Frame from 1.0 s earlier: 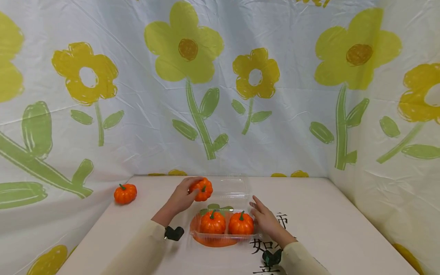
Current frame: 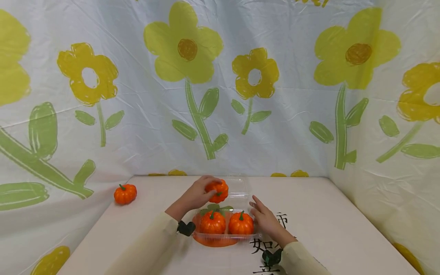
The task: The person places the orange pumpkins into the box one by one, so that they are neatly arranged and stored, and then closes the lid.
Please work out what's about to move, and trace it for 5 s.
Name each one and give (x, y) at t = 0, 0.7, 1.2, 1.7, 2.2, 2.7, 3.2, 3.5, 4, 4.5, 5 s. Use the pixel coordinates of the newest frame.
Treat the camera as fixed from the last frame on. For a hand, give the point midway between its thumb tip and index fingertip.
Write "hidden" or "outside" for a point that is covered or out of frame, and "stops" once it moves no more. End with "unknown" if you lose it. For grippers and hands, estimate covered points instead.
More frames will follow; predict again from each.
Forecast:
small orange pumpkin: (218, 191) (227, 199) (231, 201) (234, 203) (237, 203) (240, 204) (241, 205) (242, 205) (238, 207) stops
left hand: (220, 189) (232, 199) (235, 201) (237, 204) (240, 205) (242, 207) (244, 208) (244, 206) (237, 200) (220, 192) (204, 187)

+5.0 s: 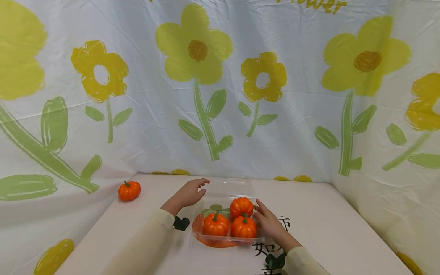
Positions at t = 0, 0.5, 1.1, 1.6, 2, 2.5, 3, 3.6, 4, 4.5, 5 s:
left hand: (208, 188) (194, 184) (176, 183) (161, 182) (150, 182) (137, 183) (130, 186) (124, 189) (124, 189) (127, 189) (128, 188)

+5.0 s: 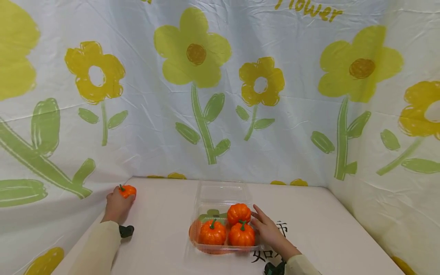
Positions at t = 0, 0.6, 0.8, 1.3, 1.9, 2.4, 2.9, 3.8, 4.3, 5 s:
small orange pumpkin: (126, 192) (134, 189) (137, 188) (144, 189) (152, 191) (161, 195) (170, 199) (180, 200) (185, 200) (197, 200)
left hand: (123, 193) (131, 190) (134, 189) (142, 189) (151, 190) (163, 194) (169, 191) (181, 193) (186, 192) (198, 193)

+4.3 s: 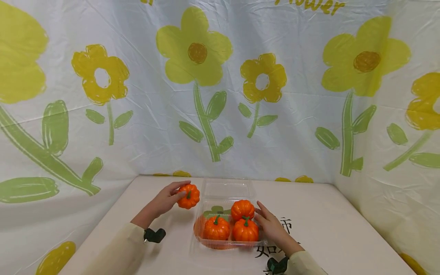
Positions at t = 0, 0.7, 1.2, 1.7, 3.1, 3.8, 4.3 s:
small orange pumpkin: (188, 196) (199, 196) (206, 198) (212, 201) (216, 207) stops
left hand: (189, 189) (201, 190) (207, 193) (215, 198) (218, 207) stops

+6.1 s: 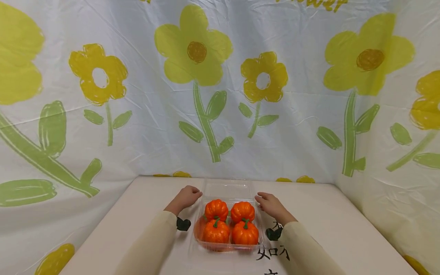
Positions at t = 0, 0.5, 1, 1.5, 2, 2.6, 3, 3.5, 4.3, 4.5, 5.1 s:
clear plastic box with hinged lid: (230, 221) (230, 219) (230, 219) (230, 216) (230, 215) (230, 215) (230, 215) (230, 215) (230, 207) (230, 208) (230, 210)
left hand: (202, 195) (203, 197) (204, 195) (204, 188) (202, 177) (201, 171) (201, 169) (201, 170) (200, 179) (199, 184) (194, 196)
right hand: (258, 196) (257, 198) (258, 195) (259, 191) (260, 182) (262, 176) (263, 175) (264, 175) (264, 183) (265, 188) (266, 202)

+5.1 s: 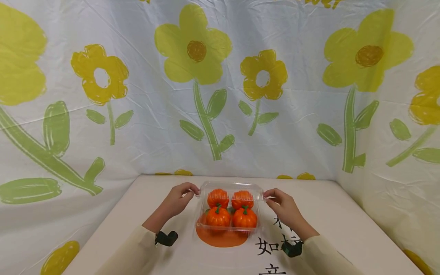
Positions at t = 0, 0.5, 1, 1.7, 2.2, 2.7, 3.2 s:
left hand: (196, 194) (197, 207) (198, 213) (199, 214) stops
right hand: (266, 199) (268, 209) (266, 215) stops

